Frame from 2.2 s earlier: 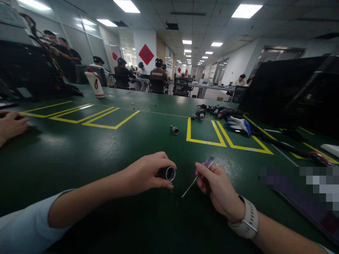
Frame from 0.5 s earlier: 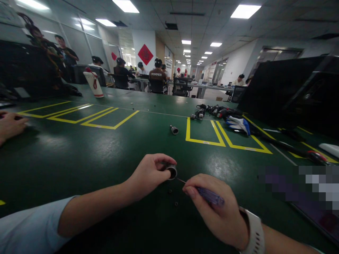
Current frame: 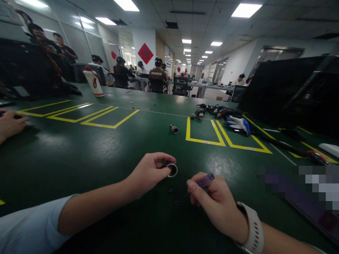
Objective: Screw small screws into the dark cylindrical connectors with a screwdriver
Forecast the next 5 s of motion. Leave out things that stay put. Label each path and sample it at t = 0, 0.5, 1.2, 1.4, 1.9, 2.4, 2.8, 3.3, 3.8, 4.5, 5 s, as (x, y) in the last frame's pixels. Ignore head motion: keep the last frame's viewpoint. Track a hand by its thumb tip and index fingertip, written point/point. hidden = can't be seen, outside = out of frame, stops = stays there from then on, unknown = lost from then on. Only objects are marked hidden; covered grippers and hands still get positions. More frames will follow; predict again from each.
purple-handled screwdriver: (196, 188) (196, 177) (195, 193) (194, 195) (194, 197) (199, 183) (189, 183) (190, 189) (189, 198) (202, 175) (195, 186)
small screw: (170, 190) (170, 190) (170, 190) (170, 190) (170, 190) (170, 190) (170, 190) (175, 207) (175, 206) (174, 167) hidden
right hand: (189, 182)/(191, 199) (194, 166)/(192, 177) (190, 196)/(182, 190) (189, 197)/(182, 193) (188, 199)/(181, 195) (192, 181)/(188, 190) (182, 181)/(181, 190) (183, 184)/(185, 197) (181, 197)/(184, 206) (196, 176)/(191, 176) (189, 190)/(181, 187)

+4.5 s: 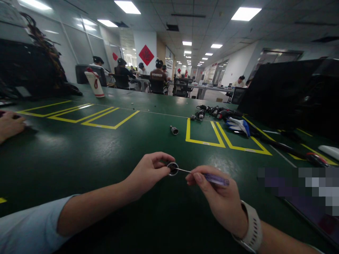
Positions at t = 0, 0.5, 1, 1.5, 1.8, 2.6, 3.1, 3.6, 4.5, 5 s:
purple-handled screwdriver: (201, 176) (194, 187) (192, 197) (196, 183) (184, 147) (176, 144) (175, 145) stops
dark cylindrical connector: (172, 169) (172, 170) (170, 171) (164, 156) (154, 136) (160, 137) (159, 139) (160, 141) stops
left hand: (174, 170)/(176, 161) (174, 171)/(178, 163) (173, 171)/(178, 164) (167, 156)/(171, 151) (161, 141)/(159, 128) (167, 142)/(163, 141) (167, 143)/(163, 142) stops
right hand: (196, 177)/(190, 177) (189, 191)/(181, 187) (185, 198)/(176, 191) (188, 186)/(181, 181) (182, 145)/(179, 147) (172, 142)/(169, 142) (173, 143)/(171, 143) (172, 144)/(169, 146) stops

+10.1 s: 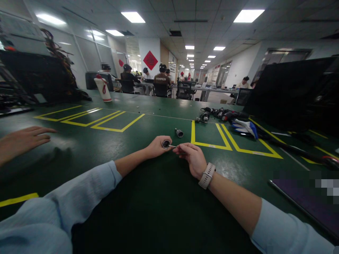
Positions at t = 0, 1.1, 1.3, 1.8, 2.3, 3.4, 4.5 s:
right hand: (180, 145)/(179, 147) (178, 145)/(176, 151) (174, 148)/(172, 153) (181, 142)/(179, 147) (179, 145)/(176, 151) (183, 142)/(181, 146) (178, 144)/(175, 149)

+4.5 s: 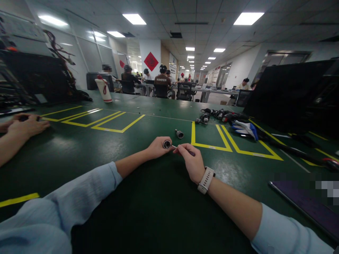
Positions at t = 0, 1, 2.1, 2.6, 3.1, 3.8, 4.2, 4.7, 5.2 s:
purple-handled screwdriver: (182, 150) (180, 151) (191, 143) (214, 138) (215, 138) (215, 137) (212, 159) (207, 189) (204, 191)
dark cylindrical connector: (166, 145) (164, 141) (185, 137) (213, 136) (213, 136) (213, 135) (215, 139) stops
dark cylindrical connector: (179, 134) (179, 134) (179, 134) (182, 134) (185, 148) (192, 186) (178, 170) (176, 171) (177, 177)
left hand: (175, 149)/(170, 148) (174, 144)/(168, 144) (176, 146)/(176, 128) (185, 138)/(188, 131) (192, 172)/(196, 171) (202, 230)/(206, 219) (193, 209)/(195, 197) (178, 167)/(183, 168) (176, 176)/(186, 169)
right hand: (179, 146)/(175, 151) (174, 151)/(170, 150) (188, 142)/(186, 140) (214, 138)/(214, 134) (215, 140)/(215, 135) (212, 136)/(211, 134) (211, 148)/(209, 159) (197, 171)/(206, 191) (193, 173)/(202, 195)

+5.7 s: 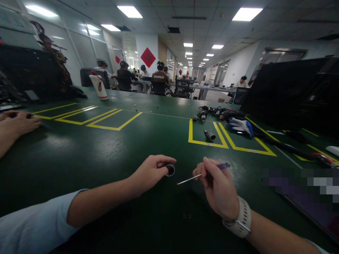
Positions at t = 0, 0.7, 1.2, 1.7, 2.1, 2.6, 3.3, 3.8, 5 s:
purple-handled screwdriver: (204, 174) (196, 196) (194, 195) (192, 202) (192, 199) (202, 191) (199, 181) (201, 185) (197, 197)
small screw: (190, 216) (190, 216) (190, 216) (190, 216) (190, 216) (190, 216) (181, 203) hidden hidden
left hand: (170, 170)/(178, 162) (175, 175)/(179, 164) (175, 176)/(179, 166) (176, 174)/(179, 164) stops
right hand: (204, 159)/(204, 177) (187, 192)/(186, 204) (185, 192)/(186, 202) (182, 199)/(183, 208) (181, 197)/(182, 206) (187, 176)/(200, 197) (196, 161)/(203, 179) (193, 181)/(193, 195) (188, 194)/(186, 204)

